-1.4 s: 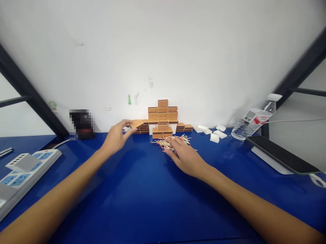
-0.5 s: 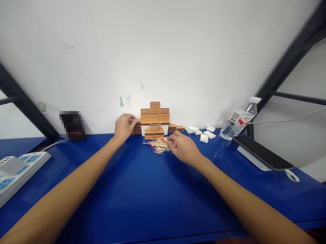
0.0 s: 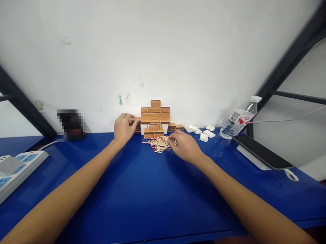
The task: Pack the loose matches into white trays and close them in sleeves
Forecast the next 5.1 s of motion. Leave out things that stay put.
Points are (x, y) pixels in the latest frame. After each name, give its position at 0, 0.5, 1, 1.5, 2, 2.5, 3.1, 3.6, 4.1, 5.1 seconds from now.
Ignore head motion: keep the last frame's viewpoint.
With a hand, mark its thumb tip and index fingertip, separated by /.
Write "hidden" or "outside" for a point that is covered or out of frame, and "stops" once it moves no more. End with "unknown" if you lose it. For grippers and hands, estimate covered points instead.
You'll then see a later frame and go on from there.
white matchbox tray: (194, 127) (194, 127) (193, 128) (148, 168) (149, 168) (146, 161) (148, 163) (148, 163) (150, 166) (147, 166)
small bunch of red-tipped matches: hidden hidden hidden hidden hidden (160, 146) (149, 163) (149, 163) (147, 166) (147, 166)
left hand: (137, 120)/(135, 119) (129, 147)/(133, 148) (140, 159)/(138, 157) (146, 173)/(142, 165) (146, 173)/(142, 167) (144, 167)/(140, 162) (146, 169)/(141, 163) (146, 169)/(141, 164) (148, 172)/(141, 167) (145, 172)/(141, 166)
right hand: (170, 139)/(170, 142) (196, 127)/(197, 129) (188, 130)/(188, 132) (162, 149)/(163, 152) (157, 150)/(160, 152) (161, 148)/(163, 151) (152, 159)/(152, 160) (155, 159)/(155, 162) (147, 169)/(147, 170) (158, 153)/(158, 155)

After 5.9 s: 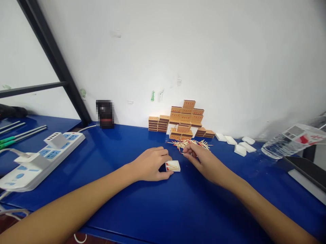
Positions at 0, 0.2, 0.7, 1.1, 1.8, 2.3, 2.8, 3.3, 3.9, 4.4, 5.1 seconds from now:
white matchbox tray: (173, 166) (173, 165) (173, 166) (173, 161) (172, 162) (172, 165) (169, 157) (174, 163) stops
small bunch of red-tipped matches: (184, 152) (182, 156) (174, 166) hidden hidden hidden hidden hidden hidden hidden hidden
left hand: (172, 173)/(171, 165) (172, 172)/(172, 164) (174, 173)/(173, 163) (171, 168)/(169, 161) (172, 169)/(171, 161) (173, 172)/(175, 158) (168, 163)/(168, 156) (174, 169)/(173, 160) stops
right hand: (184, 154)/(182, 155) (181, 152)/(177, 152) (172, 162)/(172, 165) (186, 147)/(186, 150) (187, 156)/(189, 159) (174, 162)/(174, 165) (186, 153)/(186, 154) (180, 158)/(180, 161) (181, 161)/(182, 163) (201, 151)/(203, 155) (195, 155)/(198, 159)

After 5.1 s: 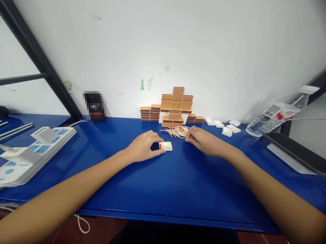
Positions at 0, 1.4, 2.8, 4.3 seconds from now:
right hand: (185, 138)/(188, 142) (178, 136)/(180, 139) (189, 143)/(189, 144) (172, 146)/(173, 148)

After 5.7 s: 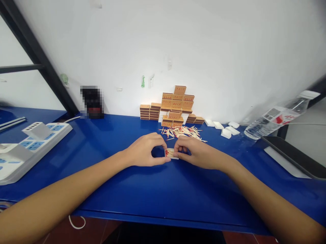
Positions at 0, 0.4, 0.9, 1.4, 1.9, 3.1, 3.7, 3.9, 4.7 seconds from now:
white matchbox tray: (171, 154) (171, 155) (171, 153) (170, 151) (170, 151) (171, 152) (169, 149) stops
left hand: (170, 160)/(167, 153) (168, 159)/(168, 153) (166, 158)/(167, 154) (166, 157)/(170, 146) (167, 156)/(172, 140) (168, 152)/(166, 153) (168, 146)/(165, 148) (170, 147)/(164, 146) (167, 155)/(168, 148)
right hand: (174, 153)/(177, 156) (175, 147)/(178, 150) (182, 137)/(186, 141) (185, 139)/(188, 141) (181, 142)/(186, 146) (183, 141)/(186, 141) (183, 140)/(187, 143) (177, 141)/(179, 144) (174, 143)/(175, 148)

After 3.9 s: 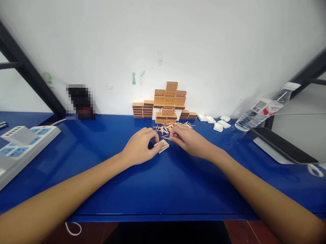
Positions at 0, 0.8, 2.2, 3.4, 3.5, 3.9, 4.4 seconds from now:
left hand: (164, 145)/(158, 145) (162, 153)/(162, 146) (162, 154)/(163, 140) (162, 154)/(163, 139) (162, 154)/(164, 138) (160, 149)/(160, 135) (162, 152)/(163, 136)
right hand: (170, 139)/(173, 141) (168, 141)/(170, 145) (173, 134)/(177, 137) (183, 130)/(185, 133) (183, 129)/(185, 132) (177, 133)/(179, 137) (168, 143)/(170, 145)

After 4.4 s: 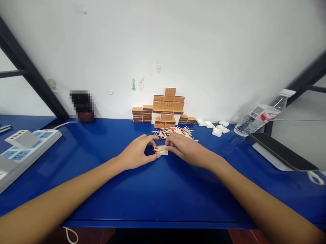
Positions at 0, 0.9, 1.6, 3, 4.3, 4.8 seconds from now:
left hand: (160, 156)/(161, 140) (158, 148)/(158, 149) (157, 140)/(157, 142) (155, 148)/(154, 150) (160, 156)/(164, 149) (161, 157)/(160, 150)

